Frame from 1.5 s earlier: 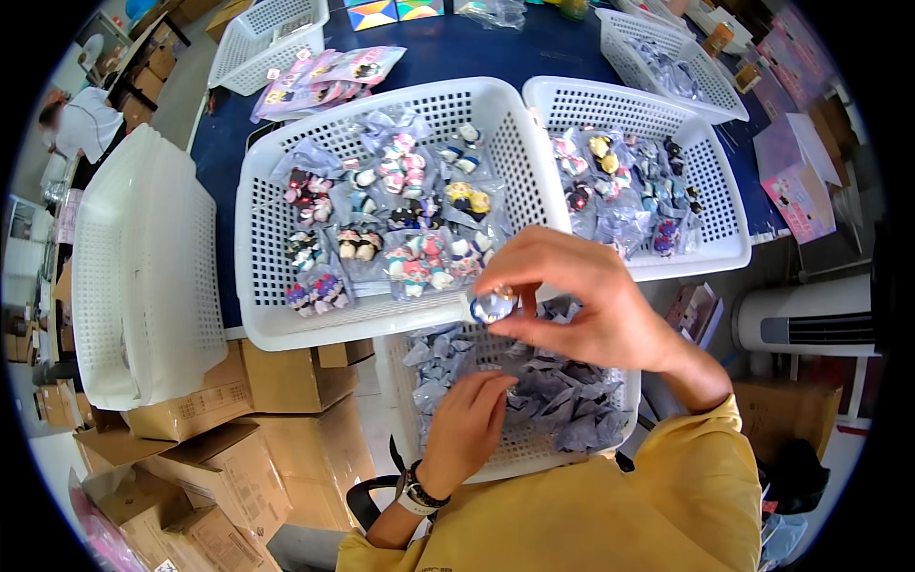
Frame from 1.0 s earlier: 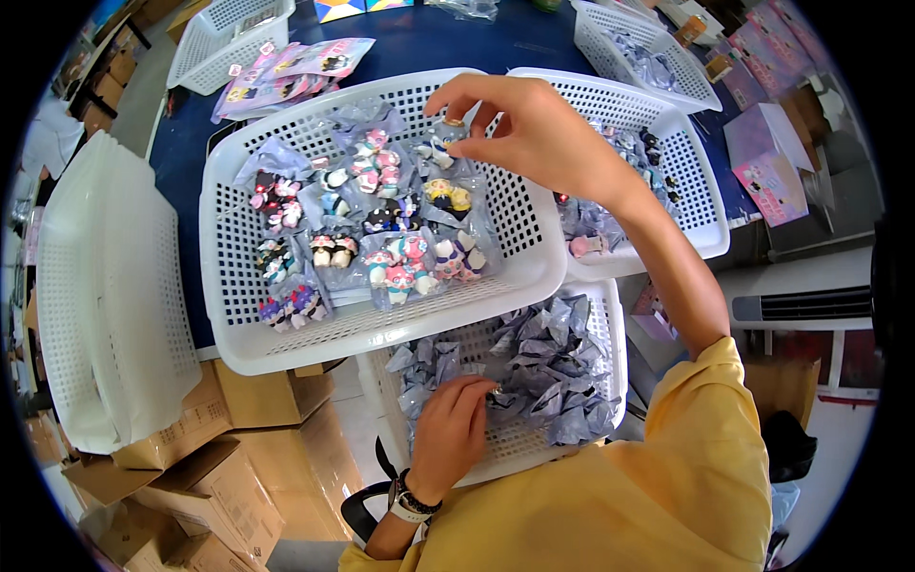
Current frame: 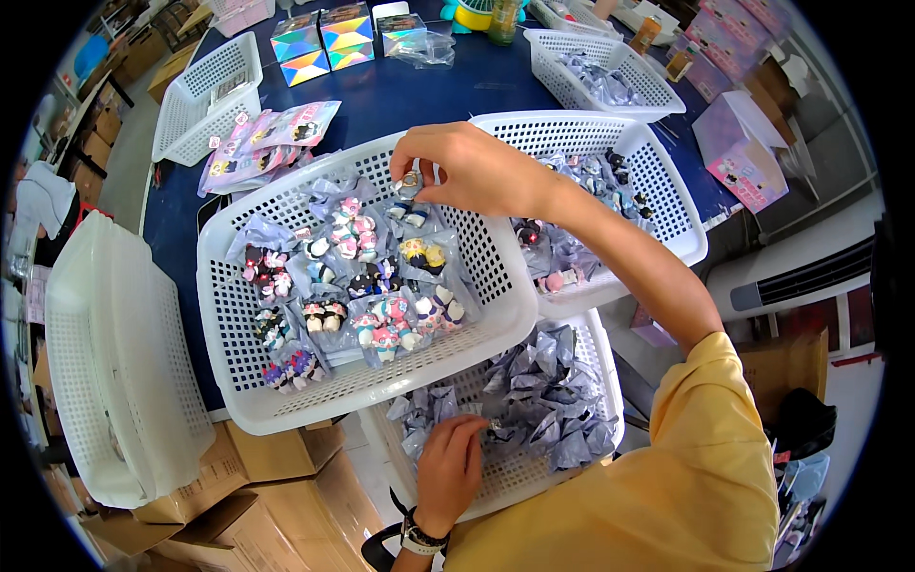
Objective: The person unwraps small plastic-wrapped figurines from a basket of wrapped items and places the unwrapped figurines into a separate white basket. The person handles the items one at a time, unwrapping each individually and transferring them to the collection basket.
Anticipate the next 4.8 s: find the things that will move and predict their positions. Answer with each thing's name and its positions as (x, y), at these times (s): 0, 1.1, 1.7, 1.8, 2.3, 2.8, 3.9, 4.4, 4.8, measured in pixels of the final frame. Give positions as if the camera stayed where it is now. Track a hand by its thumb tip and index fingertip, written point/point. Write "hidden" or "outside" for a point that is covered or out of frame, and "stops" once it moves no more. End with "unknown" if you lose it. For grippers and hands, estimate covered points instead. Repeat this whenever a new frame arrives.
gray-haired figurine in blue and white: (409, 184) (414, 172) (407, 176) (403, 173) (404, 203) (402, 208) (411, 189) stops
gray plastic wrapper: hidden hidden hidden hidden hidden hidden (492, 374) (508, 415) (503, 428)
left hand: (473, 435)/(483, 423) (475, 438)/(482, 422) (474, 437)/(482, 423) (473, 438)/(481, 423) (475, 438)/(483, 422) (475, 438)/(485, 423) (489, 388)/(477, 368) (506, 426)/(497, 392) (505, 429)/(496, 399)
right hand: (419, 195)/(392, 173) (427, 178)/(408, 161) (421, 185)/(404, 166) (419, 185)/(404, 165) (413, 202)/(404, 194) (414, 205)/(389, 192) (523, 365)/(515, 356) (528, 418)/(525, 400) (532, 430)/(525, 417)

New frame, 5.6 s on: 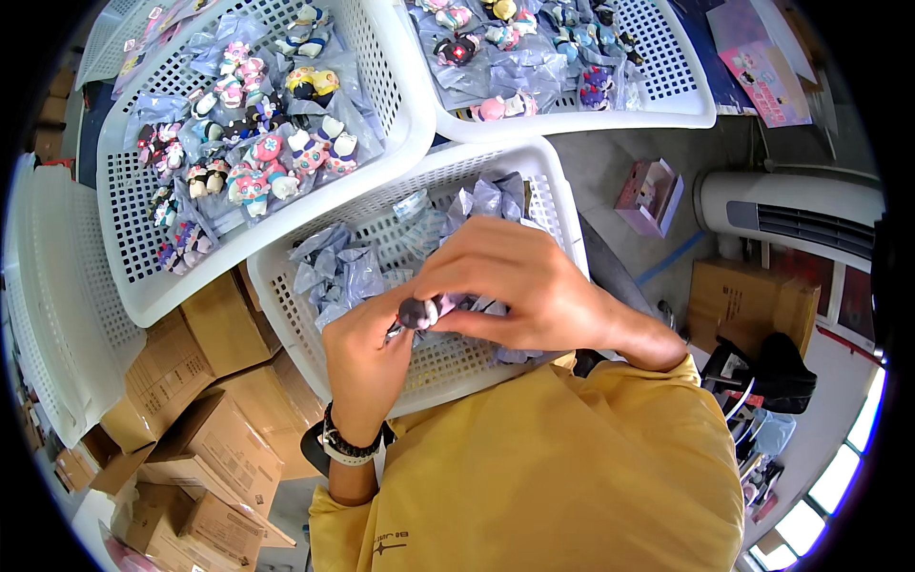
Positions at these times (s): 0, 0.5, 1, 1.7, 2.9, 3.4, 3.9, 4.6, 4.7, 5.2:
black figurine with red bows: (422, 310) (438, 245) (425, 243) (239, 181) (147, 135) (138, 147) stops
gray plastic wrapper: (399, 326) (399, 305) (401, 311) (383, 298) (387, 290) (387, 290) (387, 290) hidden hidden hidden
gray plastic wrapper: hidden hidden hidden hidden hidden hidden (413, 303) (399, 340) (399, 343) (392, 345)
left hand: (411, 311)/(412, 285) (410, 313)/(397, 308) (418, 333)/(396, 324) (387, 323)/(368, 300) (396, 323)/(374, 297) (379, 330)/(356, 303) (366, 327)/(354, 308) (426, 341)/(400, 303) (422, 342)/(400, 306) (405, 344)/(395, 315)
right hand: (445, 321)/(426, 292) (452, 274)/(418, 215) (441, 283)/(382, 223) (251, 204)/(217, 172) (155, 140)/(138, 135) (137, 187)/(113, 185) (455, 327)/(442, 312) (438, 344)/(412, 324) stops

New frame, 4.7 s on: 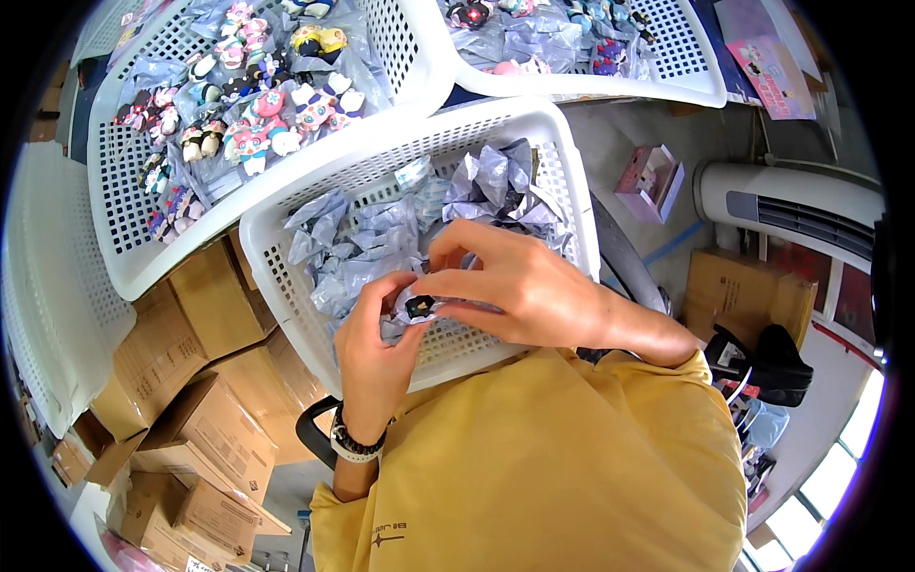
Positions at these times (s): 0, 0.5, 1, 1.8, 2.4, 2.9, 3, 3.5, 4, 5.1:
black-haired figurine in teal and white: (419, 306) (417, 304) (431, 287) (398, 257) (144, 150) (145, 165) (148, 165) (138, 170) stops
gray plastic wrapper: (406, 310) (398, 312) (397, 316) (385, 305) (375, 288) (375, 288) (375, 288) (375, 288) (375, 288) hidden
left hand: (426, 315)/(403, 276) (409, 316)/(399, 286) (413, 312)/(402, 299) (392, 325)/(372, 309) (399, 311)/(371, 283) (405, 312)/(374, 283) (404, 312)/(374, 284) (397, 311)/(367, 278) (377, 315)/(355, 268) (423, 274)/(405, 248)
right hand: (445, 317)/(421, 293) (440, 318)/(420, 286) (446, 308)/(422, 265) (426, 269)/(371, 232) (172, 152)/(135, 153) (160, 160)/(140, 163) (162, 159)/(143, 159) (142, 140)/(120, 143) (498, 287)/(473, 271) (468, 269)/(462, 250)

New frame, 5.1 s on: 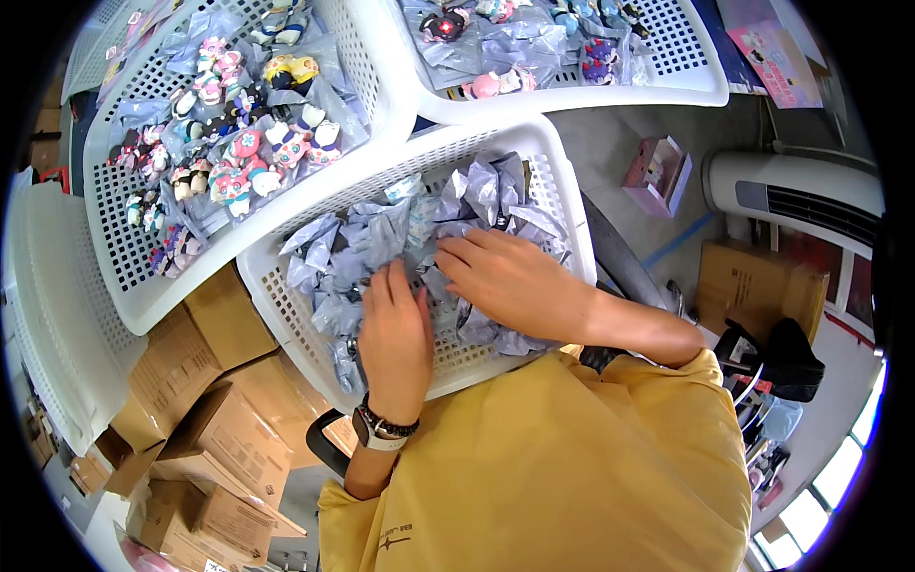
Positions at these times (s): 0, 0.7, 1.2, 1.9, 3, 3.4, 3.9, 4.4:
light-blue-haired figurine: hidden hidden hidden (418, 316) (216, 90) (168, 85) (169, 83) (162, 100)
gray plastic wrapper: (436, 280) (426, 306) (415, 315) (406, 340) (386, 312) (395, 318) hidden hidden
left hand: (419, 291)/(400, 266) (437, 317)/(418, 284) (432, 323)/(414, 280) (397, 332)/(401, 298) (381, 334)/(371, 300) (382, 336)/(383, 301) (392, 335)/(394, 300) (393, 339)/(391, 304)
right hand: (462, 286)/(455, 268) (447, 301)/(426, 288) (451, 304)/(409, 296) (431, 334)/(414, 297) (288, 110)/(221, 72) (220, 88)/(183, 66) (187, 84)/(176, 68) (195, 71)/(180, 77)

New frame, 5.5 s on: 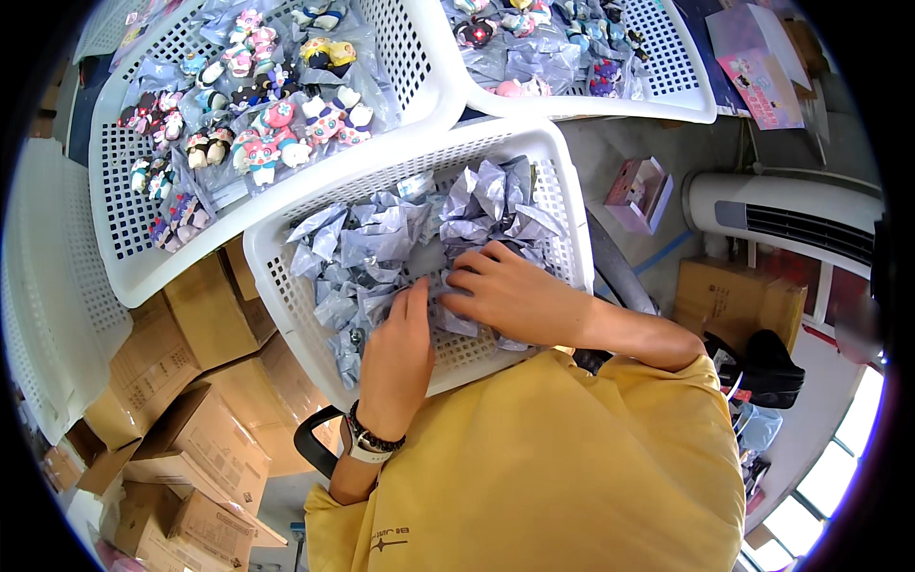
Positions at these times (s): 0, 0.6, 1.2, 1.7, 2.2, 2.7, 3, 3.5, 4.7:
gray-haired figurine in blue and white: hidden hidden (439, 332) (452, 309) (456, 256) (392, 178) (301, 87) outside outside
gray plastic wrapper: (448, 310) (439, 303) (436, 341) (429, 329) (401, 298) (384, 297) stops
left hand: (414, 320)/(421, 283) (439, 325)/(416, 276) (399, 344)/(410, 319) (429, 332)/(419, 308) (400, 323)/(386, 313) (391, 316)/(373, 296) stops
right hand: (486, 314)/(453, 297) (468, 316)/(445, 280) (477, 340)/(436, 316) (463, 322)/(442, 289) (468, 278)/(438, 237) (420, 189)/(359, 132) (333, 87)/(276, 50) outside outside

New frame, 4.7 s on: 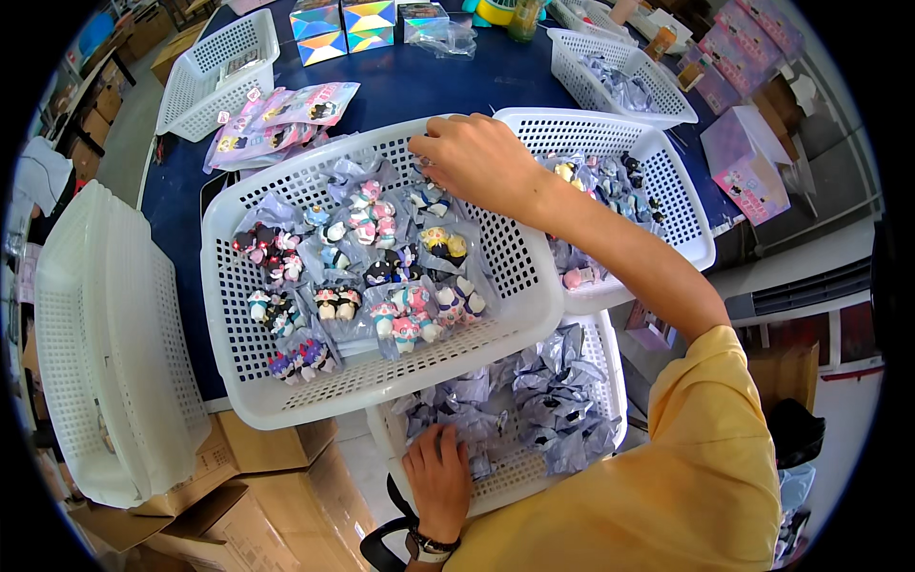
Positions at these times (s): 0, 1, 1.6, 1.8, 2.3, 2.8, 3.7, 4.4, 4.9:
black figurine with white dots: hidden hidden hidden hidden hidden hidden (539, 413) (542, 411) (485, 434)
gray plastic wrapper: hidden (522, 381) (527, 428) (527, 430) (518, 437) (517, 457) (497, 449) (470, 424) hidden
right hand: (429, 168)/(426, 151) (538, 393)/(536, 378) (549, 428)/(538, 409) (549, 427)/(539, 414) (553, 443)/(538, 437) (548, 451)/(528, 439) (538, 432)/(521, 393) (549, 433)/(515, 397) (497, 457)/(468, 424)

